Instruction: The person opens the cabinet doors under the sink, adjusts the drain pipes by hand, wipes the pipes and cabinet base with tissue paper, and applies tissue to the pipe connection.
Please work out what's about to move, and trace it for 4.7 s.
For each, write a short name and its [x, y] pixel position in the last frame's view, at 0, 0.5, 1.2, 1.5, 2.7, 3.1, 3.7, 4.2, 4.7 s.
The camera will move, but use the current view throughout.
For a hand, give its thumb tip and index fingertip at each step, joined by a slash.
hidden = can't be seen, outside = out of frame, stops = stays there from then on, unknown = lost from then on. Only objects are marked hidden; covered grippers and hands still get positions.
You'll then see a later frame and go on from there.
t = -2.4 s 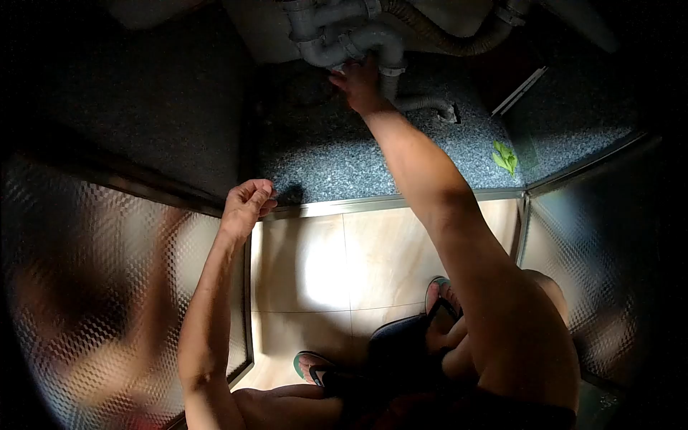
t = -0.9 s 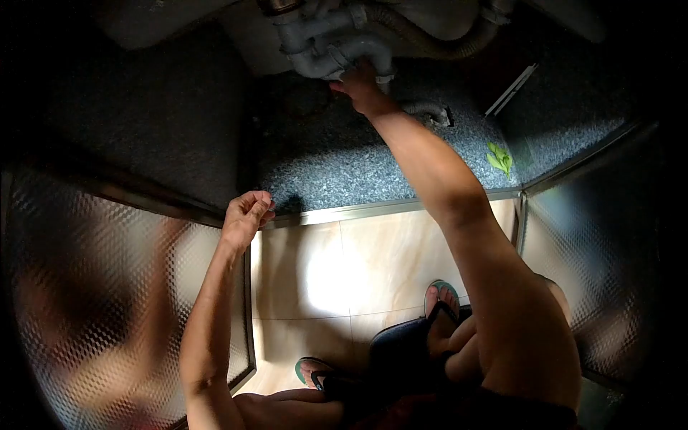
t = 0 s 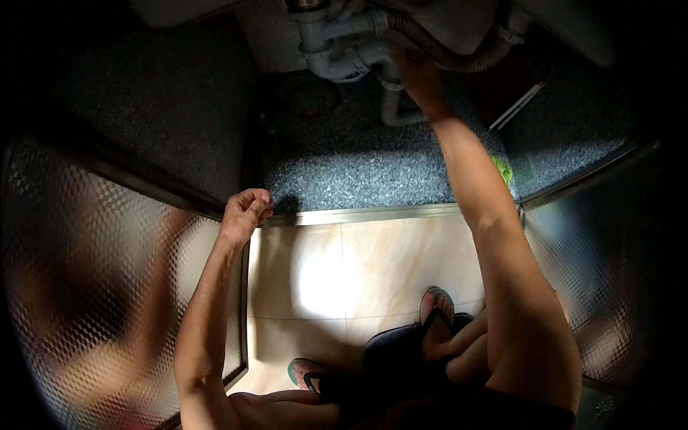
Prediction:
crumpled white tissue: hidden hidden [406, 71] [365, 39] [337, 54] [332, 18] [321, 15] [321, 4] [445, 49]
left hand: [267, 194]/[270, 199] [267, 197]/[272, 202] [267, 197]/[270, 203] [270, 199]/[273, 204] [266, 202]/[269, 209] [268, 208]/[271, 214] [272, 210]/[274, 215] [267, 206]/[270, 210] [263, 210]/[265, 215]
right hand: [394, 49]/[398, 54] [385, 50]/[398, 51] [378, 58]/[364, 56] [349, 25]/[336, 26] [309, 22]/[289, 26] outside outside outside [440, 25]/[427, 19]

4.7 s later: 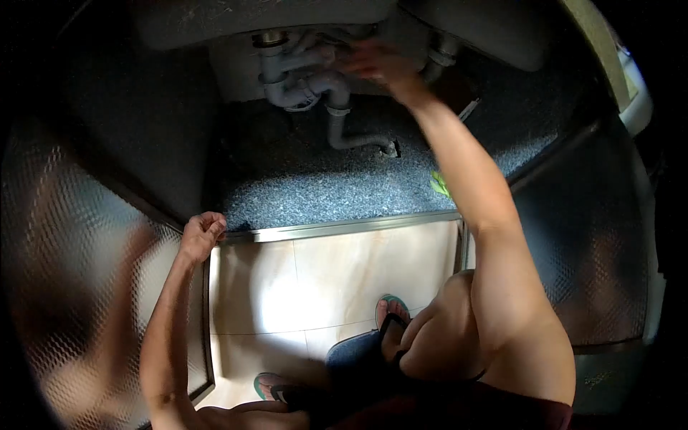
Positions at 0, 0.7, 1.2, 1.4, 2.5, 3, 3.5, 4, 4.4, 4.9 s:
crumpled white tissue: [378, 76] [441, 68] [353, 110] [354, 112] [293, 47] [290, 68] [280, 87] [311, 123] [339, 127] [365, 103]
left hand: [224, 220]/[225, 226] [225, 224]/[225, 230] [225, 236]/[227, 241] [226, 242]/[230, 244] [231, 249]/[233, 251] [232, 246]/[233, 247] [229, 247]/[232, 249] [228, 249]/[231, 252] [230, 244]/[232, 248] [236, 244]/[237, 246]
right hand: [375, 56]/[364, 52] [447, 50]/[436, 43] [338, 93]/[328, 96] [338, 92]/[328, 95] [284, 40]/[275, 40] [277, 46]/[266, 48] [269, 72]/[258, 69] [298, 113]/[291, 108] [324, 118]/[318, 110] [356, 89]/[349, 91]

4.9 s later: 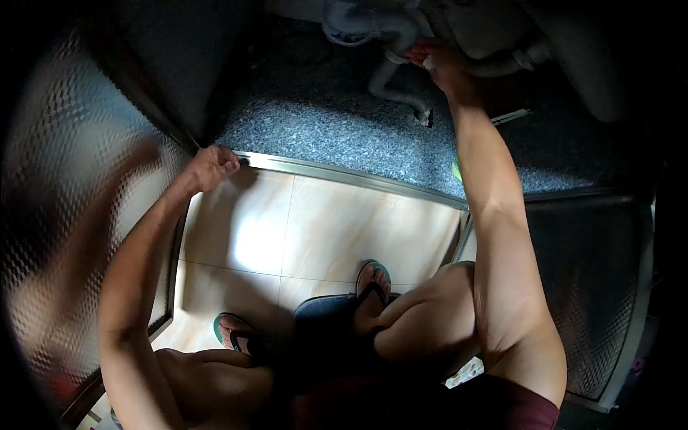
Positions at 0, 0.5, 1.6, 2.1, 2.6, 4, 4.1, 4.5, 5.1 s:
crumpled white tissue: [429, 62] [428, 51] hidden hidden hidden hidden hidden [321, 95] [260, 170]
right hand: [426, 44]/[416, 43] [428, 37]/[408, 30] [378, 92]/[376, 95] [382, 84]/[380, 84] [410, 87]/[412, 81] [336, 52]/[346, 30] [338, 50]/[348, 29] [314, 95]/[307, 56] [256, 172]/[223, 133]

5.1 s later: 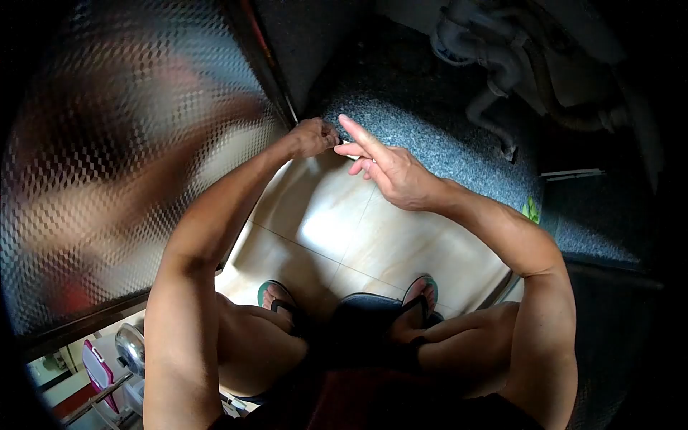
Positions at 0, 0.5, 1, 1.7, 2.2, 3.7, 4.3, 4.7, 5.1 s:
crumpled white tissue: [373, 160] hidden hidden hidden hidden [481, 57] hidden hidden hidden
right hand: [368, 161]/[347, 117] [444, 87]/[457, 61] [459, 65]/[471, 56] [434, 92]/[430, 53] [432, 101]/[429, 61] [478, 39]/[471, 40] [472, 59]/[462, 17] [433, 71]/[391, 34] [416, 79]/[372, 44]

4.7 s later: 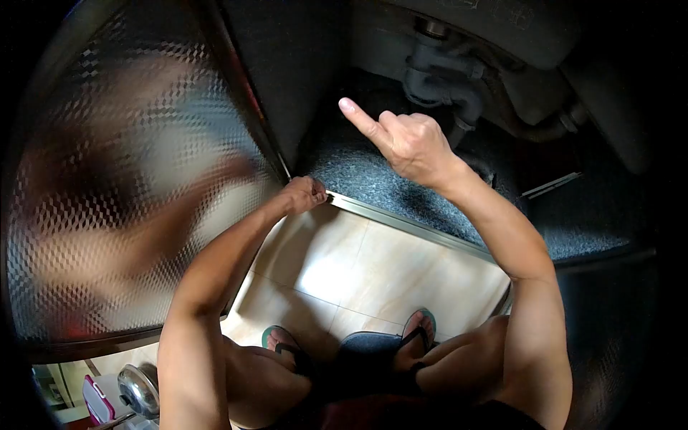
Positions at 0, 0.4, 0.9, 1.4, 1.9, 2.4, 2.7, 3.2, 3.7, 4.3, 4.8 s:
crumpled white tissue: hidden hidden hidden [374, 155] [432, 117] [465, 97] [473, 98] [466, 104] [450, 97] hidden hidden
left hand: [322, 197]/[321, 197] [320, 197]/[319, 197] [374, 144]/[388, 146] [375, 145]/[379, 151] [398, 119]/[404, 132] [470, 88]/[476, 91] [484, 92]/[487, 92] [483, 95]/[480, 86] [462, 85]/[467, 78] [455, 65]/[458, 72] [459, 62]/[462, 67]
right hand: [388, 124]/[348, 102] [374, 134]/[333, 113] [355, 146]/[350, 106] [401, 91]/[393, 101] [491, 76]/[483, 76] [486, 78]/[482, 57] [485, 75]/[473, 51] [480, 80]/[473, 54] [472, 76]/[474, 53] [467, 76]/[473, 52] [470, 57]/[467, 59]

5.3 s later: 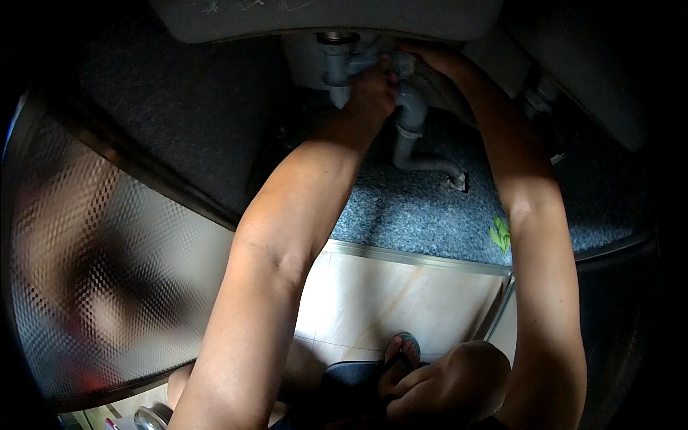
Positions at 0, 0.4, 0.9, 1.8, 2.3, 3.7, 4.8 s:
left hand: [384, 56]/[389, 62] [387, 61]/[388, 65] [388, 55]/[391, 58] [379, 57]/[381, 59] [379, 72]/[385, 80] [388, 102]/[395, 107] [390, 82]/[398, 85]
right hand: [394, 42]/[400, 38] [397, 67]/[396, 44] [395, 87]/[391, 50] [403, 82]/[395, 50] [401, 90]/[403, 58] [401, 102]/[400, 96] [424, 71]/[425, 59]

